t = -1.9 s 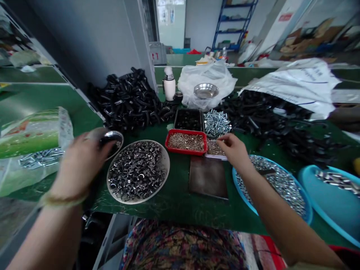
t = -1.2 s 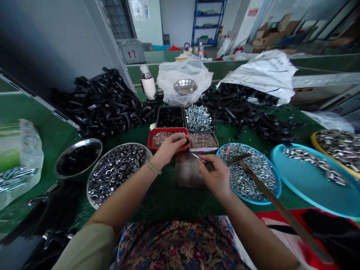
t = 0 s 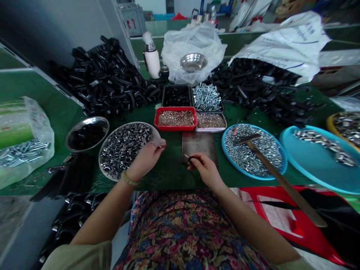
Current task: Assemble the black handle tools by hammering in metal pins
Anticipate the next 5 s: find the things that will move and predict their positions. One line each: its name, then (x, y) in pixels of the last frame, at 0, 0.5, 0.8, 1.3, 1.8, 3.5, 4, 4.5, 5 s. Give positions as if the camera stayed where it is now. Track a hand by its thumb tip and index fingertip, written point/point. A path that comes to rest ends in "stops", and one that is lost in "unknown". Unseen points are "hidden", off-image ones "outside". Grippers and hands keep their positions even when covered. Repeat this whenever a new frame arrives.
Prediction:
silver bolt: (187, 157) (193, 159) (199, 165) (233, 158) (280, 176) (212, 147) (211, 146) (209, 147) (208, 154)
small black plastic sleeve: (191, 160) (207, 162) (217, 164) (236, 166) (289, 180) (219, 154) (218, 153) (214, 155) (212, 160)
chrome ring collar: hidden hidden (167, 142) (235, 162) (284, 178) (216, 152) (215, 150) (211, 151) (210, 157)
black handle body: hidden hidden hidden hidden hidden hidden (121, 103) (144, 110) (197, 151)
right hand: (192, 161)/(189, 159) (199, 171)/(192, 166) (206, 178)/(197, 173) (239, 172)/(236, 161) (288, 183)/(288, 175) (221, 156)/(218, 151) (222, 153)/(218, 148) (217, 157)/(213, 151) (215, 163)/(210, 156)

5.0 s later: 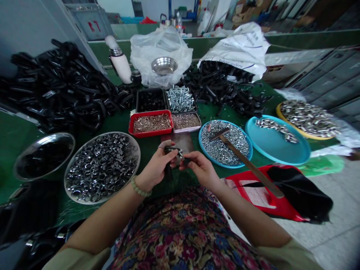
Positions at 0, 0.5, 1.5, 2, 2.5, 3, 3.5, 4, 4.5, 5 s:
small black plastic sleeve: (186, 160) (188, 172) hidden hidden hidden hidden hidden hidden hidden hidden
chrome ring collar: (183, 158) (185, 170) hidden hidden hidden hidden hidden hidden hidden hidden
black handle body: (170, 154) (176, 165) (177, 157) (177, 154) (177, 154) (177, 154) (176, 155) (179, 145) (176, 140) (176, 147)
wooden-handled hammer: (244, 160) (244, 160) (244, 160) (244, 160) (244, 160) (230, 145) (200, 146) (248, 156) (251, 159) (251, 159)
small metal pin: hidden hidden hidden (177, 138) (181, 146) hidden hidden hidden hidden hidden
left hand: (180, 150)/(174, 144) (187, 175)/(181, 156) (178, 161)/(183, 151) (176, 161)/(177, 146) (176, 161)/(177, 147) (178, 161)/(177, 146) (177, 161)/(175, 144) (176, 146)/(180, 142) (184, 139)/(171, 129) (188, 147)/(174, 133)
right hand: (189, 163)/(183, 157) (191, 172)/(185, 159) (161, 121)/(161, 123) (178, 137)/(178, 137) (182, 146)/(184, 148) (216, 141)/(220, 138) (194, 150)/(190, 142) (235, 141)/(235, 136) (268, 135)/(272, 133) (264, 144)/(261, 138)

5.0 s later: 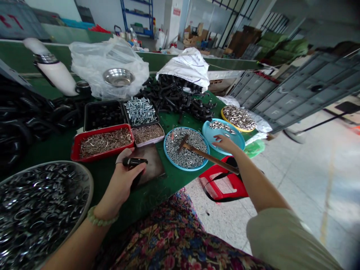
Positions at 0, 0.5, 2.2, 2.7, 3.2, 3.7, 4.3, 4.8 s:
black handle body: (134, 165) (133, 166) (131, 172) (135, 184) (132, 185) (134, 187) (132, 177) (132, 178)
chrome metal latch piece: (214, 139) (176, 142) (132, 159) (135, 161) (141, 166) (136, 174) (148, 168) (148, 167)
black curved lever handle: hidden hidden (187, 121) (163, 158) (163, 190) (148, 194) (135, 163) (136, 163)
left hand: (146, 163)/(132, 150) (138, 160)/(129, 151) (136, 163)/(132, 164) (137, 165)/(136, 169) (138, 174)/(135, 174) (135, 180)/(135, 175) (134, 177)/(139, 173) (112, 138)/(118, 136)
right hand: (216, 142)/(213, 138) (179, 145)/(181, 141) (179, 115)/(181, 113) (165, 146)/(161, 148) (135, 162)/(144, 174) (131, 170)/(136, 181) (121, 136)/(122, 137) (145, 145)/(146, 146)

